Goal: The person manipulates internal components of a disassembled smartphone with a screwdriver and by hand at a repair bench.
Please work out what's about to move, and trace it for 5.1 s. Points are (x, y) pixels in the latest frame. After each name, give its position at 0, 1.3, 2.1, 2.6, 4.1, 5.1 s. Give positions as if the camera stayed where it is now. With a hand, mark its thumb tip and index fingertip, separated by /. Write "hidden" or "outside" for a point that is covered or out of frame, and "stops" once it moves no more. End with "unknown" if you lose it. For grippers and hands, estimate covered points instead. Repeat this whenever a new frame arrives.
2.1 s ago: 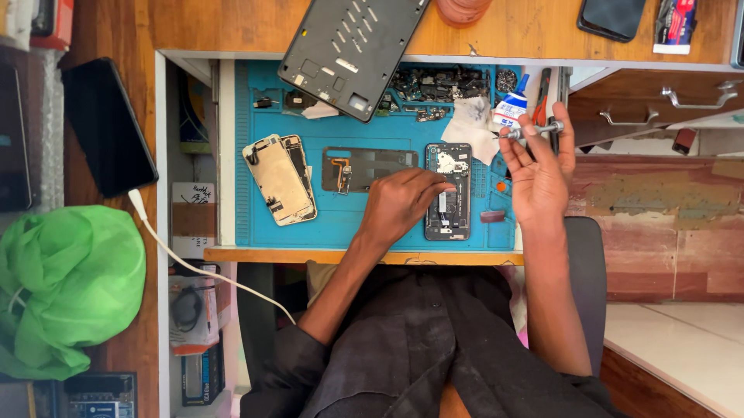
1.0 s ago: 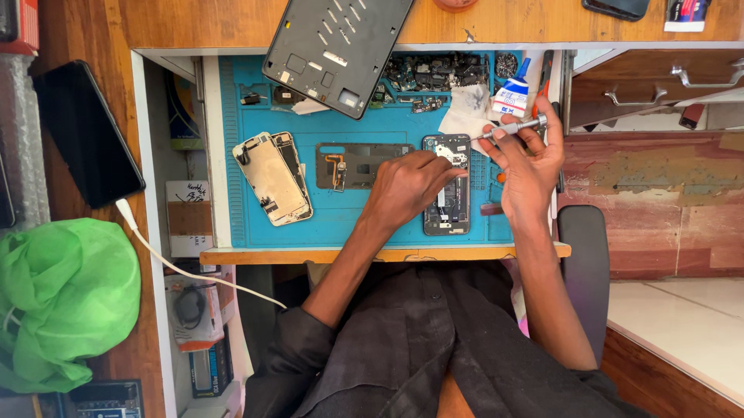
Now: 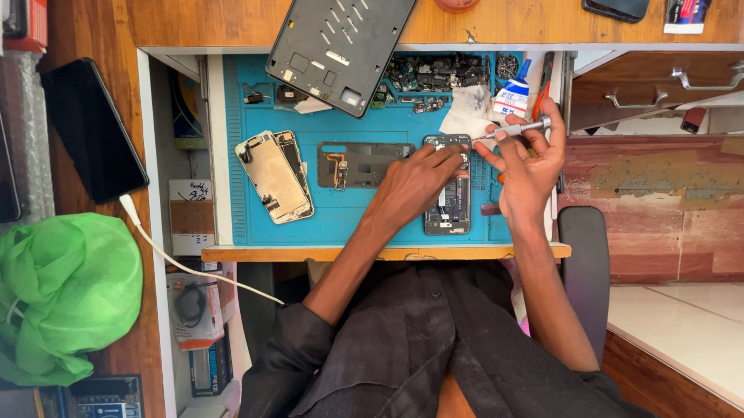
silver precision screwdriver: (516, 129) (492, 128) (489, 129) (480, 136) (473, 141) (447, 144)
left hand: (460, 178)/(459, 159) (445, 161)/(437, 156) (434, 149)/(431, 145) (434, 152)/(432, 146) (410, 139)/(413, 122) (411, 137)/(411, 124)
right hand: (500, 137)/(544, 98) (488, 135)/(501, 99) (487, 136)/(495, 100) (469, 145)/(521, 106) (463, 147)/(494, 107) (452, 152)/(445, 122)

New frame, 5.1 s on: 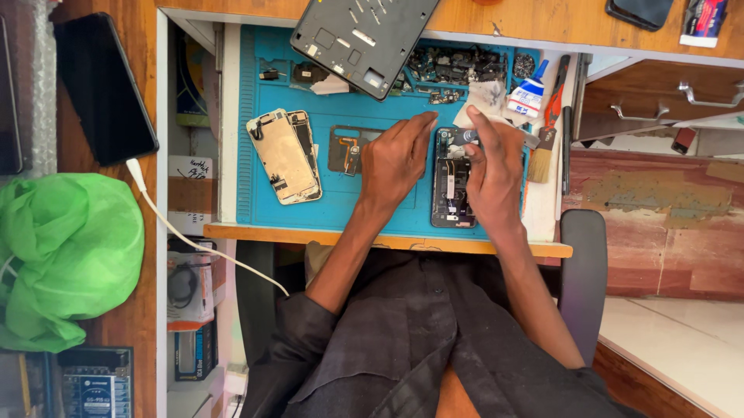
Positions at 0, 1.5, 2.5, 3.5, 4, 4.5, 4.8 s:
silver precision screwdriver: (467, 136) (472, 136) (418, 143) (440, 133) stops
left hand: (431, 126)/(432, 113) (352, 152)/(351, 140) (351, 151)/(348, 140) (402, 160)/(387, 136) (402, 156)/(400, 145) (393, 158)/(398, 143) (394, 159)/(396, 146)
right hand: (470, 145)/(470, 112) (458, 143)/(486, 109) (409, 152)/(432, 104) (434, 138)/(468, 98) stops

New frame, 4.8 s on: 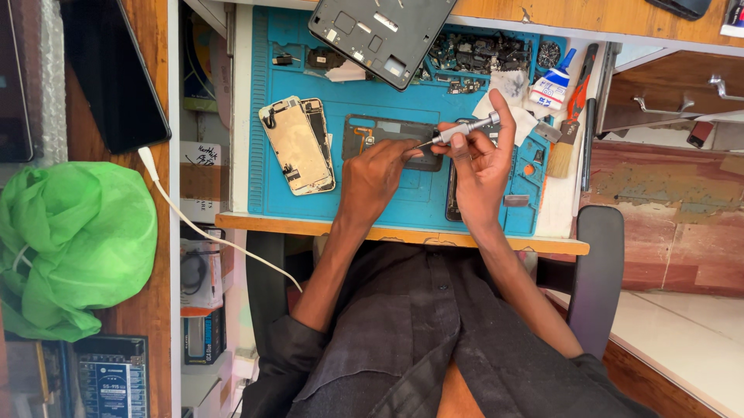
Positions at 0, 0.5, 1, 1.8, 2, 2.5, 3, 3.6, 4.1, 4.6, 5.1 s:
silver precision screwdriver: (462, 130) (501, 141) (535, 200) (515, 215) (515, 214) (525, 206) (518, 212) stops
right hand: (455, 135)/(494, 93) (492, 148)/(537, 110) (519, 203)/(572, 181) (509, 216)/(535, 195) (510, 215)/(536, 193) (514, 211)/(550, 179) (513, 213)/(541, 191) (512, 213)/(543, 190) (513, 213)/(541, 191) stops

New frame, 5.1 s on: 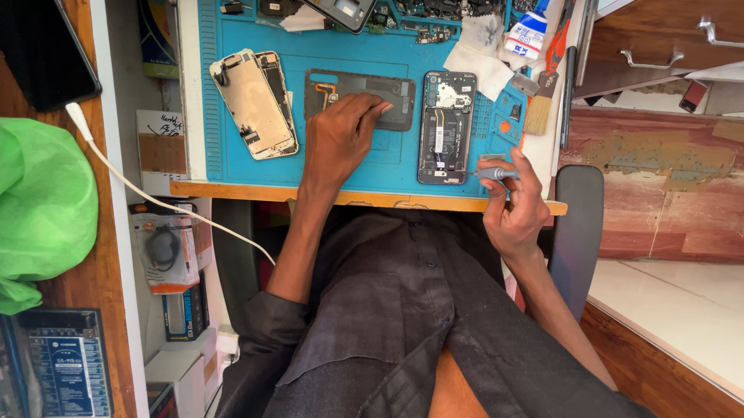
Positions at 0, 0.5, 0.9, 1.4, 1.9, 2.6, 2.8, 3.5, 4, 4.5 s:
silver precision screwdriver: (494, 174) (482, 174) (484, 175) (480, 177) (485, 174) (483, 177) (481, 175) (490, 171) (491, 161) (486, 118)
left hand: (384, 106)/(381, 104) (385, 105)/(380, 103) (385, 106)/(381, 104) (385, 105)/(380, 103) (385, 106)/(380, 104) (387, 106)/(381, 103) (387, 106)/(381, 102) (387, 106)/(381, 102) (417, 130)/(415, 123) (421, 134)/(420, 128)
right hand: (491, 175)/(516, 149) (480, 180)/(488, 159) (482, 179)/(493, 157) (500, 179)/(487, 161) (489, 178)/(492, 156) (499, 178)/(488, 161) (500, 177)/(489, 160) (487, 173)/(500, 150) (484, 168)/(504, 129) (469, 128)/(528, 85)

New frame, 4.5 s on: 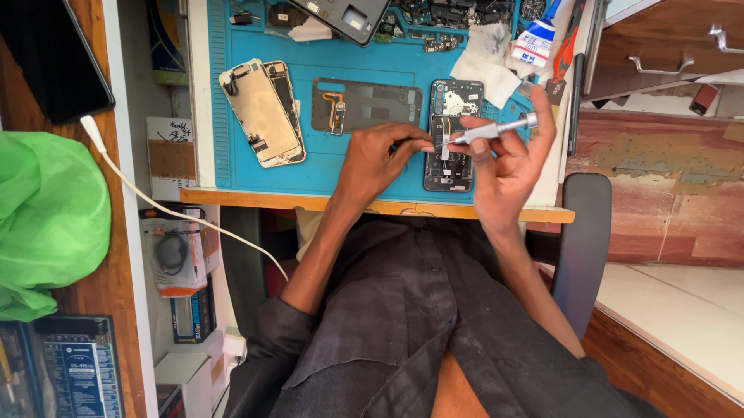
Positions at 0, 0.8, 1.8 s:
silver precision screwdriver: (493, 130) (466, 131) (510, 158)
right hand: (477, 140)/(535, 98) (450, 140)/(501, 99) (498, 162)/(530, 121)

